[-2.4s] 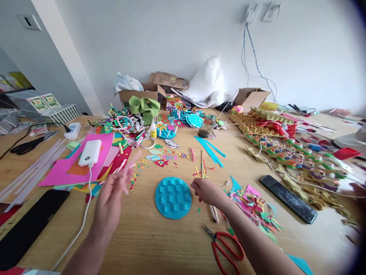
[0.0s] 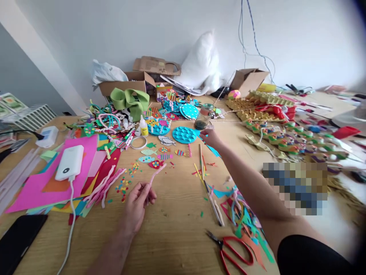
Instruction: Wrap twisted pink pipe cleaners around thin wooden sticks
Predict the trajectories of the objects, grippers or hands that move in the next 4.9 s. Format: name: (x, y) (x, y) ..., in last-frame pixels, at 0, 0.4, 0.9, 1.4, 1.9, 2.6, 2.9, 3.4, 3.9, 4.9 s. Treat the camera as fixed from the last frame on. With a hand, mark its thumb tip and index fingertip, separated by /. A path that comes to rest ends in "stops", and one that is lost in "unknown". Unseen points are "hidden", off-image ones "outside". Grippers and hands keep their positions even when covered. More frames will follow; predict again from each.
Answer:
twisted pink pipe cleaner: (152, 179) (154, 178) (157, 179) (156, 183) (161, 185) (163, 186) (163, 185) (161, 185) (152, 182) (147, 177)
thin wooden stick: (202, 162) (202, 162) (201, 155) (184, 202) (163, 224) (166, 224) (164, 222) (163, 221) (156, 211) (159, 199)
silver craft knife: (214, 204) (214, 204) (214, 204) (212, 201) (210, 199) (246, 186) (221, 176) (213, 169) (215, 173) (215, 173)
left hand: (152, 185)/(152, 189) (154, 188)/(152, 190) (155, 188)/(155, 184) (161, 198)/(160, 195) (163, 202)/(161, 199) (164, 203)/(162, 199) (165, 202)/(163, 199) (162, 200)/(161, 198) (155, 193)/(154, 191) (151, 187)/(151, 184)
right hand: (199, 136)/(199, 136) (218, 193)/(223, 199) (203, 160)/(203, 162) (184, 190)/(185, 195) (214, 211)/(218, 214) (250, 204)/(254, 212) (230, 191)/(231, 194) (206, 186)/(210, 186) (195, 200)/(201, 200) (158, 197)/(162, 202)

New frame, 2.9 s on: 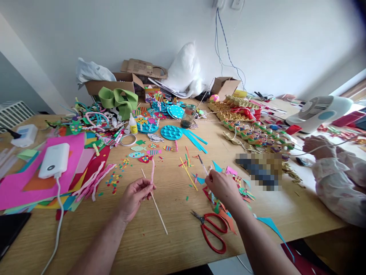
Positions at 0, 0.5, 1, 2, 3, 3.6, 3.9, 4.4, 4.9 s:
twisted pink pipe cleaner: (153, 173) (151, 173) (143, 171) (138, 168) (157, 180) (159, 178) (157, 180) (163, 173) (165, 174)
thin wooden stick: (154, 201) (154, 200) (149, 193) (151, 185) (159, 169) (152, 166) (145, 161) (157, 163) (164, 164)
silver craft knife: (204, 167) (197, 161) (198, 164) stops
left hand: (155, 187)/(153, 186) (152, 185)/(151, 185) (146, 180)/(145, 179) (142, 176)/(141, 174) (156, 190)/(156, 190) (153, 183)/(155, 183) (143, 176)/(146, 179) (150, 183)/(150, 188) (153, 185)/(158, 185)
right hand: (210, 176)/(211, 180) (191, 174)/(194, 175) (181, 186)/(186, 186) (148, 185)/(152, 189) (156, 173)/(158, 175) (160, 170)/(158, 176) (168, 165)/(165, 170) (172, 163)/(170, 166) (172, 162)/(173, 165)

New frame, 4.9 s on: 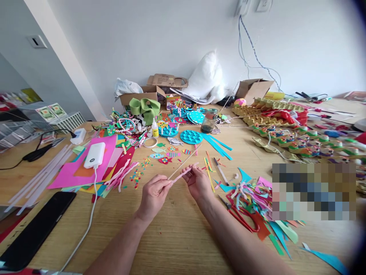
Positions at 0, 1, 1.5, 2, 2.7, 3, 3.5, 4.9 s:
thin wooden stick: (182, 164) (185, 168) (184, 167) (186, 166) (176, 162) (177, 163) (178, 164) (180, 174)
left hand: (171, 184)/(176, 184) (173, 183)/(176, 189) (174, 184)/(175, 187) (170, 187)/(175, 189) (170, 180)/(172, 182) (169, 180)/(170, 185) (165, 180)/(167, 187) (169, 185)/(172, 190)
right hand: (191, 164)/(192, 167) (198, 166)/(194, 168) (199, 165)/(196, 168) (194, 161)/(193, 168) (174, 175)/(173, 176) (174, 173)/(176, 182) (174, 175)/(173, 179) (192, 159)/(188, 162)

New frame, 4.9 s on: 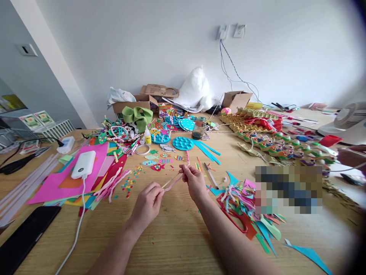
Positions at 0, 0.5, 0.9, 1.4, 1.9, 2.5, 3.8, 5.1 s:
twisted pink pipe cleaner: (179, 176) (182, 185) (186, 183) (179, 192) (163, 188) (160, 182) (187, 192) (182, 212)
thin wooden stick: (172, 180) (163, 167) (168, 169) (166, 166) (166, 169) (161, 166) (169, 178) (151, 208)
left hand: (162, 192)/(165, 196) (157, 185)/(160, 184) (158, 185)/(160, 183) (154, 182)/(154, 174) (155, 183)/(155, 181) (149, 179)/(148, 178) (157, 184)/(158, 187) (164, 192)/(167, 181)
right hand: (183, 165)/(180, 167) (184, 165)/(178, 162) (185, 165)/(180, 162) (178, 168)/(172, 169) (172, 174)/(170, 174) (171, 179)/(170, 181) (182, 168)/(184, 173) (169, 183)/(171, 188)

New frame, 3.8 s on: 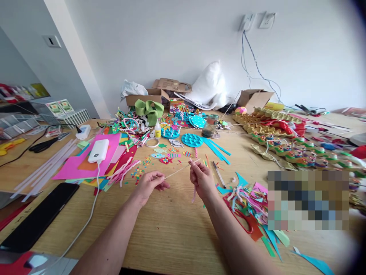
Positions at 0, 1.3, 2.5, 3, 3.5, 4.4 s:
twisted pink pipe cleaner: (195, 186) (189, 203) (191, 202) (190, 202) (191, 203) (194, 206)
thin wooden stick: (178, 170) (160, 195) (163, 187) stops
left hand: (166, 175)/(166, 178) (173, 183)/(176, 173) (171, 183)/(177, 173) (169, 184)/(177, 173) (172, 183)/(175, 175) (175, 177)/(173, 177)
right hand: (192, 162)/(193, 167) (179, 174)/(179, 180) (178, 173)/(179, 181) (177, 175)/(178, 180) stops

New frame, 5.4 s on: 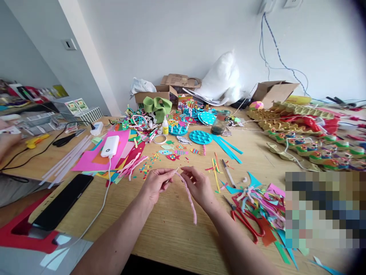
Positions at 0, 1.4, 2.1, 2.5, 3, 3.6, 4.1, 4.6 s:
twisted pink pipe cleaner: (189, 196) (178, 162) (181, 165) (190, 176) (184, 179) (182, 177) (184, 181) (186, 188)
thin wooden stick: (166, 183) (158, 190) (163, 192) (169, 199) (170, 202) (178, 199) (196, 213) (205, 219)
left hand: (176, 172)/(177, 173) (182, 183)/(183, 185) (185, 184)/(182, 191) (180, 182)/(179, 189) (177, 175)/(175, 183) (176, 172)/(179, 175) (175, 178)/(175, 174) (177, 189)/(178, 190)
right hand: (182, 175)/(180, 171) (182, 177)/(183, 180) (192, 169)/(189, 172) (185, 181)/(182, 182) (181, 179)/(181, 187) (174, 183)/(174, 187) (178, 189)/(185, 199) (178, 197)/(187, 205)

